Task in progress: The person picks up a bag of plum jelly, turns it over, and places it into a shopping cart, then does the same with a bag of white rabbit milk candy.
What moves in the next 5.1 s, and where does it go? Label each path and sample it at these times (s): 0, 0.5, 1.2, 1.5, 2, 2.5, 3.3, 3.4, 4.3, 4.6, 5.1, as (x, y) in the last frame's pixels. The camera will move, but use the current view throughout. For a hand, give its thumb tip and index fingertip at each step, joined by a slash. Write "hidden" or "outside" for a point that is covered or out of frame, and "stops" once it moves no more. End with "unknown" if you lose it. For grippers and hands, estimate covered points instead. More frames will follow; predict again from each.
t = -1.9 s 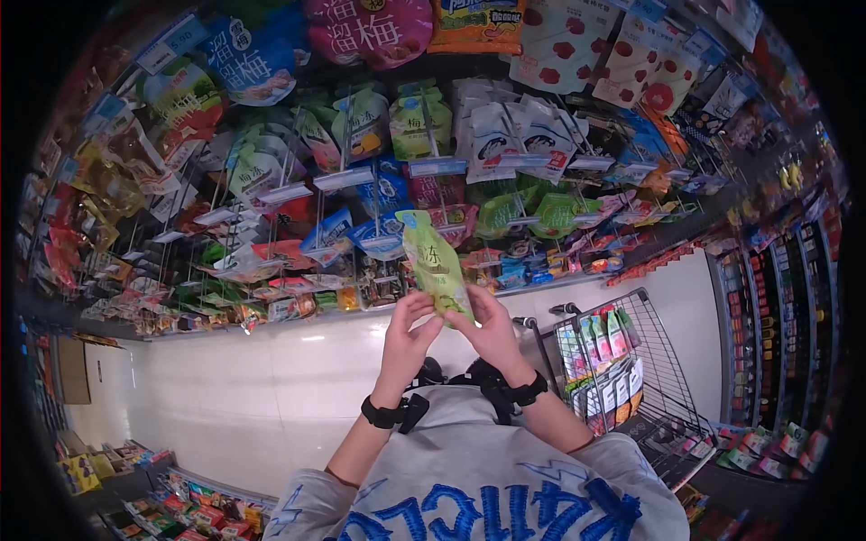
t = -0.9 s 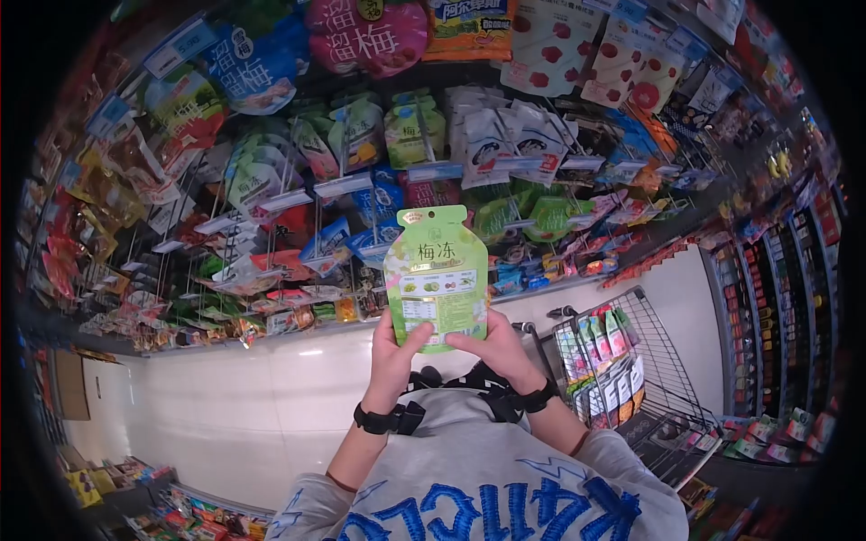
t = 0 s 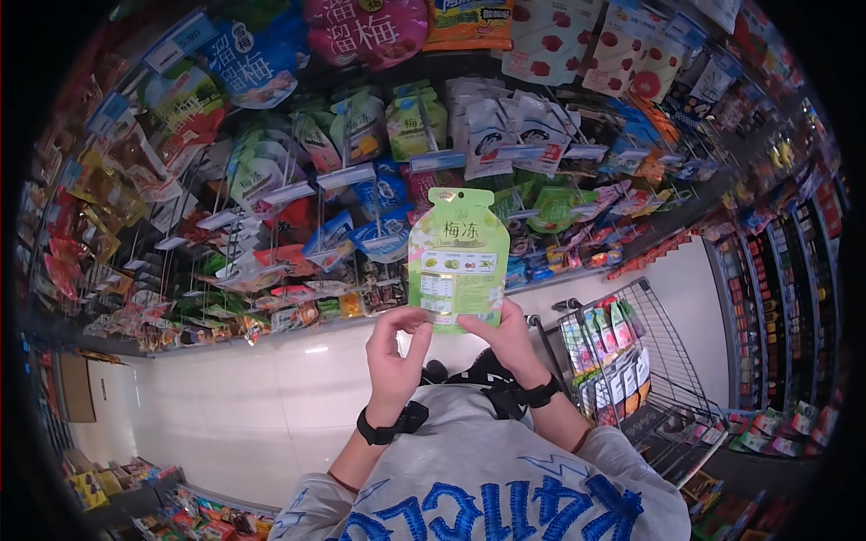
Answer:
green plum jelly pouch: (457, 261) (438, 254) (414, 264) (430, 270) (437, 273) (445, 338) (448, 294) (441, 307) (429, 310) (507, 313) (664, 348)
left hand: (429, 331)/(415, 306) (450, 329)/(427, 300) (401, 309)/(397, 286) (411, 312)/(411, 289) (416, 310)/(418, 294) (426, 337)/(418, 311) (401, 318)/(403, 303) (390, 314)/(398, 305) (415, 323)/(419, 317) (477, 318)/(485, 316) (626, 339)/(620, 330)
right hand: (463, 320)/(462, 301) (452, 328)/(457, 284) (456, 308)/(471, 269) (451, 329)/(451, 292) (459, 321)/(460, 290) (463, 330)/(457, 303) (475, 305)/(468, 288) (475, 297)/(461, 295) (471, 315)/(467, 298) (529, 314)/(520, 303) (650, 369)/(641, 357)

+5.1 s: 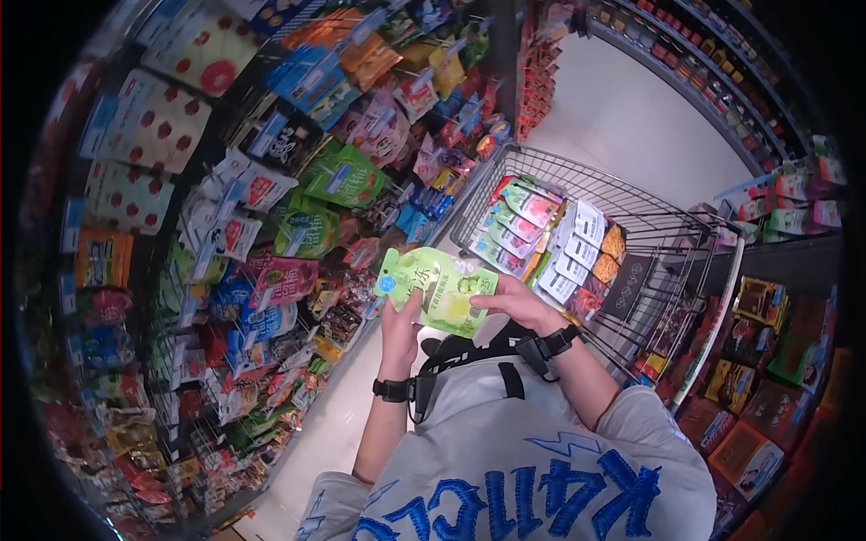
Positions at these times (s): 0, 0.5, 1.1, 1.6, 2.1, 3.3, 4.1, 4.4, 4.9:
green plum jelly pouch: (437, 288) (590, 274) (596, 290) (586, 287) (565, 298) hidden hidden hidden hidden
green plum jelly pouch: (176, 287) (176, 287) (176, 287) (176, 287) (176, 287) (176, 287) (187, 286) (183, 311) (211, 364)
left hand: (414, 293)/(412, 281) (551, 268)/(547, 262) (572, 284)/(569, 282) (550, 277)/(550, 275) (421, 304)/(427, 300) (211, 302)/(213, 295) (203, 305)/(204, 302) (207, 323)/(207, 319) (235, 369)/(238, 365)
right hand: (474, 301)/(466, 287) (596, 289)/(595, 281) (602, 304)/(601, 306) (592, 301)/(589, 304) (492, 284)/(502, 271) (209, 286)/(204, 266) (219, 280)/(218, 269) (212, 305)/(211, 297) (245, 360)/(243, 349)

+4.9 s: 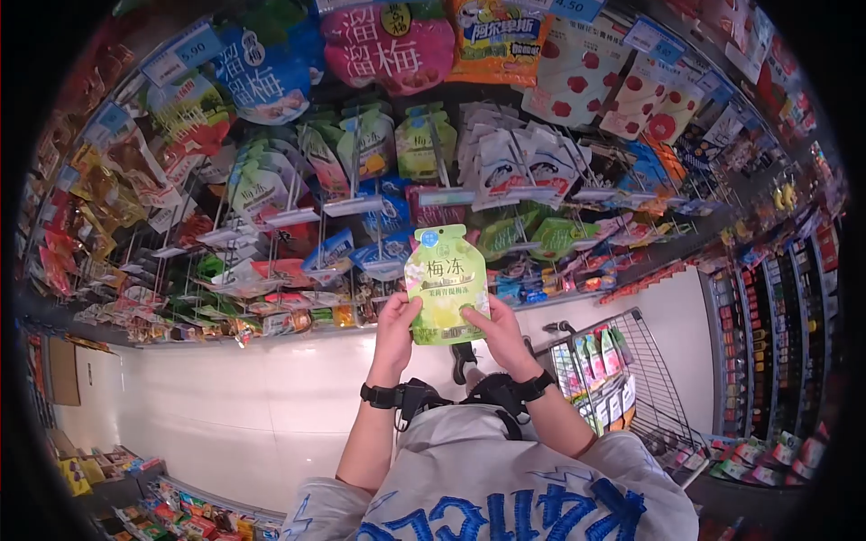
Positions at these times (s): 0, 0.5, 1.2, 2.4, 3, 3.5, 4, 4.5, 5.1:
green plum jelly pouch: (447, 284) (455, 316) (514, 294) (519, 331) (531, 312) (508, 323) (516, 325) (517, 334) (516, 349)
left hand: (416, 299)/(420, 298) (441, 328)/(442, 310) (512, 344)/(486, 316) (496, 352)/(497, 335) (525, 361)/(500, 329) (489, 350)/(480, 330) (496, 352)/(480, 333) (488, 353)/(478, 342) (489, 356)/(481, 344)
right hand: (466, 312)/(463, 296) (476, 350)/(470, 330) (524, 351)/(513, 323) (534, 367)/(524, 336) (539, 360)/(532, 326) (536, 348)/(544, 314) (537, 346)/(534, 307) (538, 344)/(534, 331) (540, 344)/(535, 337)

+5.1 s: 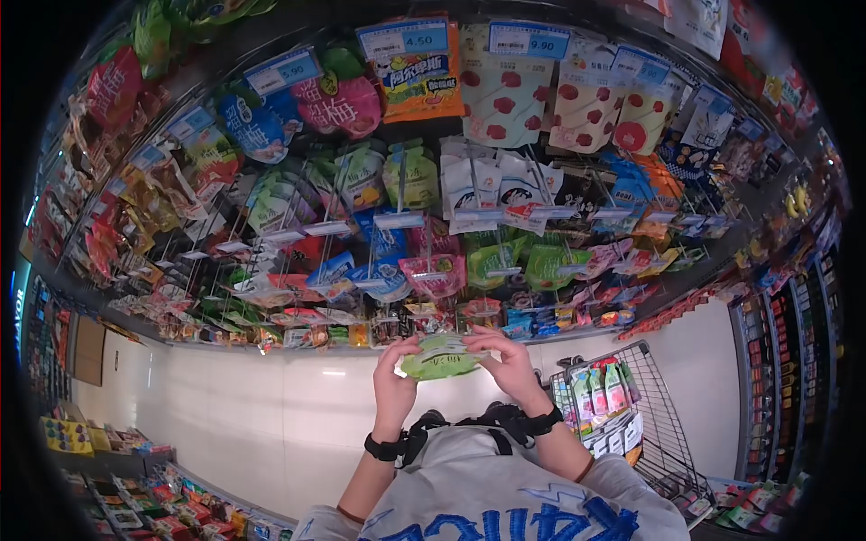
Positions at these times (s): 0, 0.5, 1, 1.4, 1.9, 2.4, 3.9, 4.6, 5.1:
green plum jelly pouch: (441, 356) (443, 340) (439, 354) (422, 341) (442, 373) (479, 361) (605, 465) stops
left hand: (426, 363)/(418, 350) (422, 362)/(413, 342) (377, 350)/(402, 350) (354, 351)/(381, 357) (370, 355)/(394, 364) (446, 378)/(446, 370) (623, 462)/(620, 455) (617, 436)/(612, 429) (559, 402)/(556, 398)
right hand: (476, 357)/(469, 349) (472, 353)/(483, 313) (474, 340)/(458, 341) (456, 338)/(441, 349) (465, 355)/(445, 363) (506, 386)/(511, 361) (633, 490)/(636, 485) (604, 492)/(602, 493) (600, 446)/(597, 448)

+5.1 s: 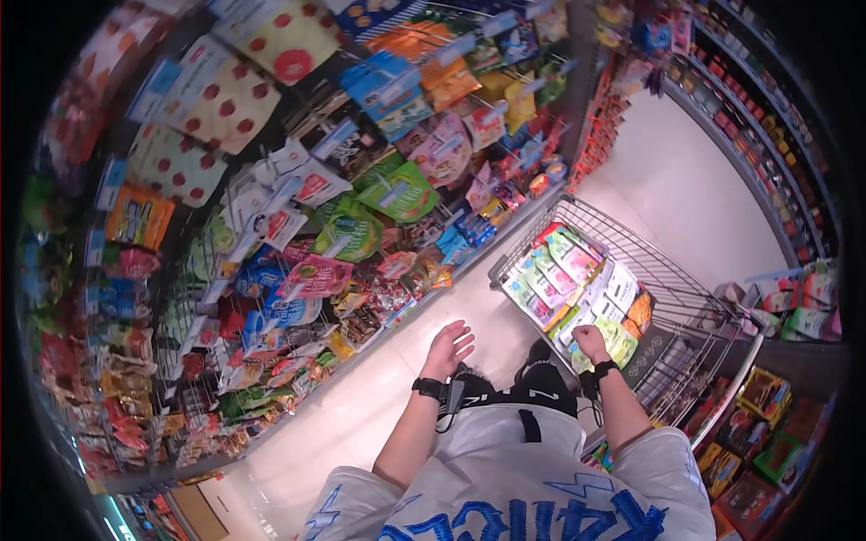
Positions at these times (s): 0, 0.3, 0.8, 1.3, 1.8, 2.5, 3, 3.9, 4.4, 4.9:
White Rabbit milk candy bag: (257, 216) (257, 216) (257, 216) (257, 216) (260, 221) (262, 285) (271, 323) (284, 310) (276, 322) (269, 323)
left hand: (461, 327)/(462, 322) (389, 337)/(394, 330) (292, 313)/(298, 306) (259, 261)/(257, 254) (268, 253)/(264, 246) (271, 311)/(272, 300) (280, 343)/(286, 334) (291, 342)/(279, 331) (298, 345)/(290, 330) (293, 349)/(284, 332)
right hand: (572, 332)/(572, 334) (505, 317)/(506, 313) (340, 306)/(343, 302) (284, 239)/(286, 214) (282, 239)/(283, 217) (274, 299)/(277, 288) (289, 343)/(291, 325) (309, 331)/(306, 311) (304, 328)/(300, 313) (306, 317)/(297, 291)

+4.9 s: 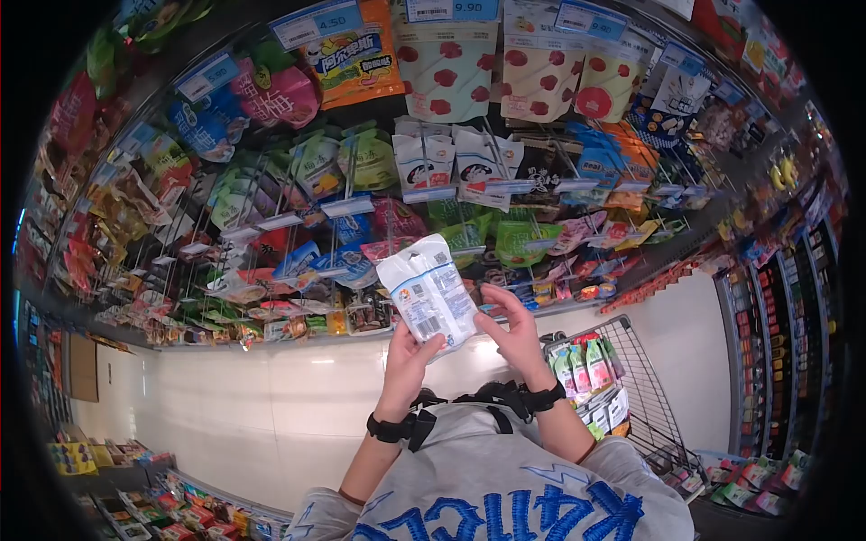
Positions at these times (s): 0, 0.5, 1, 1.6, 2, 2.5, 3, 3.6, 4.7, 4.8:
White Rabbit milk candy bag: (430, 296) (441, 300) (456, 291) (447, 306) (446, 308) (446, 313) (432, 333) (425, 319) (399, 335) (401, 342)
left hand: (440, 337)/(427, 311) (446, 346)/(436, 314) (408, 327)/(417, 320) (440, 327)/(441, 312) (429, 323)/(439, 312) (429, 328)/(440, 321) (427, 343)/(415, 322) (425, 340)/(410, 321) (360, 335)/(387, 346) (364, 335)/(392, 345)
right hand: (480, 317)/(485, 287) (471, 333)/(461, 311) (478, 327)/(472, 305) (456, 351)/(446, 337) (492, 316)/(488, 298) (473, 329)/(465, 318) (461, 331)/(454, 316) (459, 333)/(457, 312) (443, 335)/(425, 341) (445, 343)/(428, 347)

